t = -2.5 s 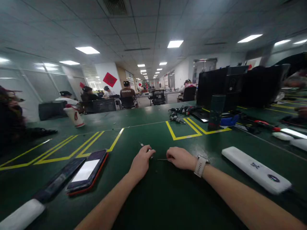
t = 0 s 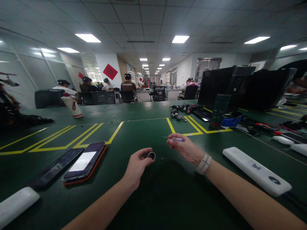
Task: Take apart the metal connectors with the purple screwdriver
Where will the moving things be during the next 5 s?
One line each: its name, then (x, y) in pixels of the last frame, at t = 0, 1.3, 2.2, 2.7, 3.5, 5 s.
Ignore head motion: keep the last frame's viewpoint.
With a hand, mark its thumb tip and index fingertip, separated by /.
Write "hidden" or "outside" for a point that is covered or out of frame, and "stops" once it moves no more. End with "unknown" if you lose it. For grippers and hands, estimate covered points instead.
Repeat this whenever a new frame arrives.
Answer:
purple screwdriver: (176, 139) (170, 152) (171, 154) (167, 162) (167, 168) (174, 168)
round metal connector: (151, 156) (150, 155) (150, 153) (150, 154) (149, 155) (145, 170)
left hand: (152, 159)/(151, 149) (151, 157)/(151, 148) (150, 155)/(151, 147) (152, 154)/(152, 147) (151, 152)/(152, 148) (155, 171)/(150, 172)
right hand: (169, 141)/(168, 139) (165, 145)/(167, 153) (164, 152)/(160, 158) (159, 161)/(155, 164) (159, 167)/(154, 169) (167, 166)/(169, 173)

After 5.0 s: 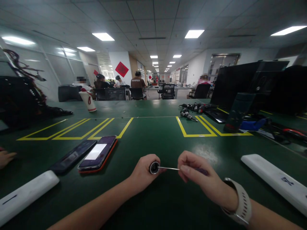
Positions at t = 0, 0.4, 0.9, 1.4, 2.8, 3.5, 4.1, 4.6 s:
purple screwdriver: (188, 170) (180, 178) (177, 171) (175, 136) (174, 134) stops
round metal connector: (154, 167) (154, 169) (153, 166) (158, 139) stops
left hand: (165, 170)/(160, 170) (164, 169)/(158, 172) (163, 167)/(157, 170) (165, 140)/(163, 141) stops
right hand: (180, 167)/(182, 174) (173, 176)/(174, 184) (174, 168)/(174, 175) (167, 133)/(169, 140) (167, 131)/(168, 137) stops

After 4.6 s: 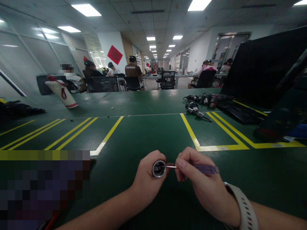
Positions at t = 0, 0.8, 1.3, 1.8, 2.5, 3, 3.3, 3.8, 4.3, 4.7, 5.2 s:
purple screwdriver: (192, 168) (190, 167) (190, 161) (189, 163) (189, 167) (188, 161) (191, 167) (188, 161) (190, 164) (191, 168) (189, 172)
right hand: (176, 160)/(181, 173) (175, 160)/(180, 172) (179, 155)/(184, 167) (177, 156)/(182, 168) (176, 160)/(180, 172) (178, 154)/(185, 166) (175, 160)/(181, 173) (178, 153)/(185, 165) (177, 157)/(183, 170) (175, 163)/(181, 176) (175, 166)/(179, 180)

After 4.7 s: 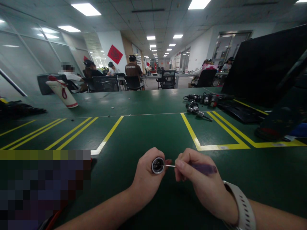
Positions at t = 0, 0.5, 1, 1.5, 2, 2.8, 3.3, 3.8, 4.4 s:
purple screwdriver: (191, 167) (189, 171) (183, 193) (192, 191) (194, 180) (196, 171) (197, 177) (198, 176) (199, 179)
round metal connector: (158, 165) (156, 164) (153, 161) (156, 164) (160, 170) (159, 167) (160, 168) stops
left hand: (166, 162)/(162, 168) (166, 160)/(161, 166) (166, 156)/(160, 164) (168, 160)/(161, 167) (169, 165)/(165, 172) (168, 165)/(163, 171) (168, 166)/(165, 165) (170, 168)/(165, 167) (170, 169)/(164, 168)
right hand: (176, 163)/(181, 176) (175, 166)/(179, 180) (169, 192)/(167, 201) (176, 181)/(180, 198) (176, 168)/(184, 189) (179, 161)/(185, 180) (179, 167)/(184, 186) (181, 164)/(189, 187) (184, 166)/(194, 190)

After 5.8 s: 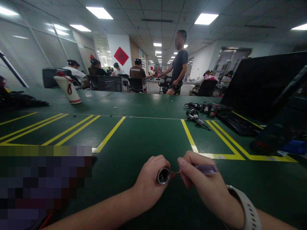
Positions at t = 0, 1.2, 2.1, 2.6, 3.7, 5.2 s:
purple screwdriver: (193, 170) (197, 169) (189, 169) (183, 166) (215, 126) (175, 152)
round metal connector: (163, 176) (159, 170) (161, 171) (172, 152) hidden (211, 134)
round metal connector: (201, 123) (201, 123) (201, 123) (201, 123) (201, 123) (163, 148)
left hand: (173, 173)/(168, 178) (172, 170)/(165, 172) (171, 172)/(170, 169) (165, 167)/(166, 146) (169, 169)/(171, 154) (164, 157)/(170, 139)
right hand: (179, 160)/(187, 180) (186, 158)/(187, 176) (177, 172)/(172, 168) (177, 165)/(171, 165) (211, 125)/(210, 125) (165, 158)/(167, 150)

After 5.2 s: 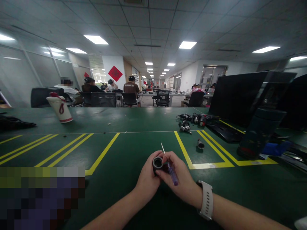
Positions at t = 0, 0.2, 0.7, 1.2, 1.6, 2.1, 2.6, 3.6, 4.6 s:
purple screwdriver: (169, 166) (174, 163) (178, 172) (180, 165) (180, 173) (181, 165) (181, 168) stops
round metal connector: (158, 163) (155, 164) (153, 168) (156, 172) stops
left hand: (160, 173)/(164, 154) (162, 168)/(163, 157) (163, 169)/(157, 172) (164, 172)/(160, 176) (164, 174)/(160, 176) (166, 173)/(162, 176) (166, 175)/(162, 177) (165, 173)/(161, 176) (167, 175)/(162, 178)
right hand: (160, 173)/(162, 165) (165, 167)/(163, 163) (171, 173)/(169, 173) (172, 165)/(173, 168) (173, 172)/(171, 177) (175, 166)/(175, 167) (175, 169)/(175, 172) (176, 170)/(175, 171) (176, 171)/(176, 173)

